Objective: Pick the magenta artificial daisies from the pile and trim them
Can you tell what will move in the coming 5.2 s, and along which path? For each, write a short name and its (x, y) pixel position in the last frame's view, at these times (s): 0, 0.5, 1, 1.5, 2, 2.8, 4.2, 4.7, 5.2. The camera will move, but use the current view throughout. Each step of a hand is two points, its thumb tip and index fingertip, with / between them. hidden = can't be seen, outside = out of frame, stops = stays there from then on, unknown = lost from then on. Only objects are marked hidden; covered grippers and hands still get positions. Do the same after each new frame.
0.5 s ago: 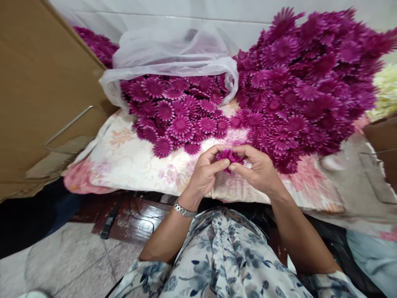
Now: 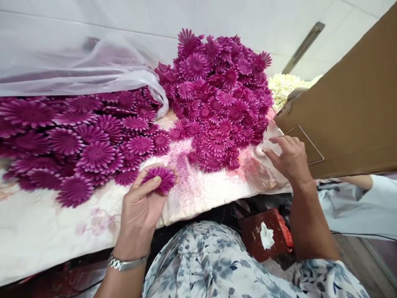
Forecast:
stack of magenta artificial daisies: (160, 179) (171, 175) (181, 178) (174, 187) (172, 186) (171, 192) (159, 221) (162, 217) (152, 216)
magenta artificial daisy: hidden hidden hidden hidden hidden (182, 177) (176, 190) (182, 183) (197, 166)
left hand: (160, 178)/(158, 167) (171, 173)/(172, 162) (176, 172)/(178, 163) (169, 176)/(175, 178) (168, 179)/(168, 169) (164, 182)/(172, 175) (173, 195)/(176, 194) (173, 191)/(175, 193) (158, 188)/(160, 195)
right hand: (263, 148)/(268, 142) (262, 152)/(266, 154) (213, 186)/(204, 178) (180, 203)/(167, 192) (188, 194)/(177, 191) (187, 176)/(185, 178) (176, 192)/(182, 186) (186, 181)/(185, 186) (203, 159)/(197, 157)

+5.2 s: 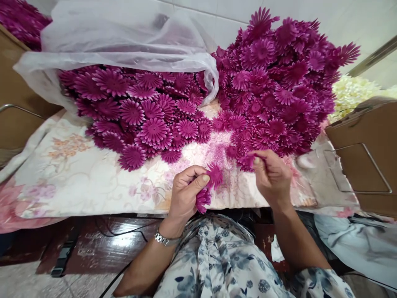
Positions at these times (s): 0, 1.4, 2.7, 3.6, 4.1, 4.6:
stack of magenta artificial daisies: (202, 199) (212, 183) (217, 180) (219, 178) (220, 171) (223, 173)
left hand: (212, 174)/(208, 181) (212, 169)/(214, 167) (217, 169)/(222, 164) (219, 172)/(224, 161) (217, 166)/(217, 155) (226, 167)/(227, 159)
right hand: (256, 157)/(249, 152) (228, 139)/(226, 143) (219, 176)/(219, 176) (220, 174)/(219, 175) (292, 118)/(292, 111) (226, 170)/(225, 167)

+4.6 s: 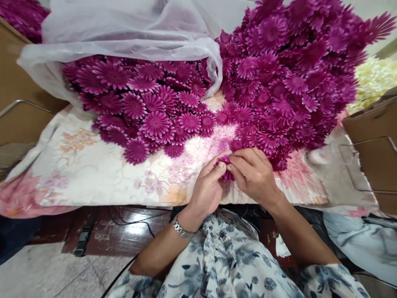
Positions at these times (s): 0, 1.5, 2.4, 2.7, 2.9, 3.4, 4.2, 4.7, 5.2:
stack of magenta artificial daisies: (226, 169) (225, 169) (232, 178) (229, 172) (230, 169) (232, 173) (231, 172) (228, 174) (232, 171)
left hand: (229, 162)/(231, 154) (218, 161)/(224, 152) (233, 169)/(234, 158) (231, 169)/(230, 155) (234, 169)/(233, 155) (236, 172)/(235, 157) (232, 170)/(229, 156) (233, 173)/(232, 159) (230, 175)/(231, 157)
right hand: (229, 166)/(228, 162) (291, 113)/(294, 101) (234, 167)/(230, 165) (301, 121)/(302, 111) (284, 134)/(284, 123) (233, 168)/(230, 167) (303, 114)/(312, 103) (230, 169)/(229, 171) (256, 152)/(259, 140)

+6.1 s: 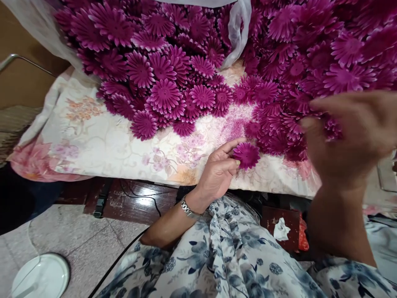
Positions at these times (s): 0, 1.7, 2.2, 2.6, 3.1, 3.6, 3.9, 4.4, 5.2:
stack of magenta artificial daisies: (246, 155) (243, 158) (243, 158) (243, 158) (240, 161) (241, 161) (240, 163) (238, 163) (233, 163)
magenta artificial daisy: hidden hidden hidden hidden hidden hidden hidden (245, 154) (263, 150)
left hand: (241, 165)/(246, 140) (239, 162)/(246, 142) (242, 162)/(246, 145) (239, 162)/(246, 142) (242, 161)/(248, 143) (245, 158)/(249, 145) (241, 156)/(245, 147) (240, 154)/(245, 145) (235, 149)/(232, 149)

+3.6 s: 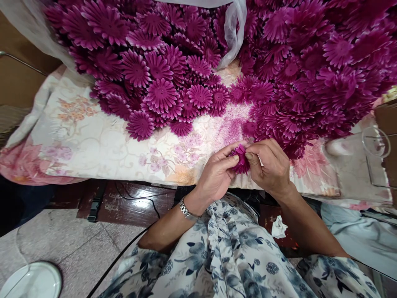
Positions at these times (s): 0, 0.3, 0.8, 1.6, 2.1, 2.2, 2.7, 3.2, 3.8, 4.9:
stack of magenta artificial daisies: (239, 160) (239, 162) (237, 161) (231, 161) (241, 158) (243, 162) (238, 161) (239, 158) (242, 155) (247, 159)
magenta artificial daisy: hidden hidden (244, 153) (261, 148) hidden hidden hidden hidden hidden hidden
left hand: (243, 157)/(247, 144) (239, 155)/(243, 146) (238, 153)/(243, 144) (233, 148)/(230, 148) (244, 142)/(238, 142) (248, 145)/(242, 143) (240, 142)/(242, 139) (239, 148)/(244, 138) (250, 158)/(254, 157) (252, 154)/(258, 147)
right hand: (247, 153)/(246, 156) (246, 155)/(245, 158) (249, 153)/(248, 154) (271, 149)/(269, 151) (288, 134)/(287, 121) (255, 152)/(249, 144) (332, 109)/(372, 70) (243, 164)/(243, 153) (245, 156)/(246, 156) (247, 156)/(247, 153)

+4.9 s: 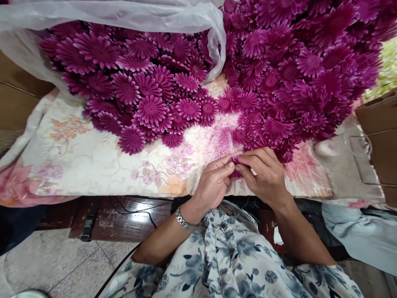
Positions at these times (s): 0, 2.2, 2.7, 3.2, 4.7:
stack of magenta artificial daisies: (236, 167) (233, 159) (225, 162) (220, 163) (224, 155)
left hand: (239, 162)/(245, 154) (232, 155)/(231, 152) (225, 158)/(229, 154) (221, 162)/(222, 157) (222, 153)/(224, 150)
right hand: (236, 164)/(236, 161) (359, 150)/(346, 142) (235, 165)/(228, 159) (235, 154)/(230, 153) (259, 128)/(258, 114)

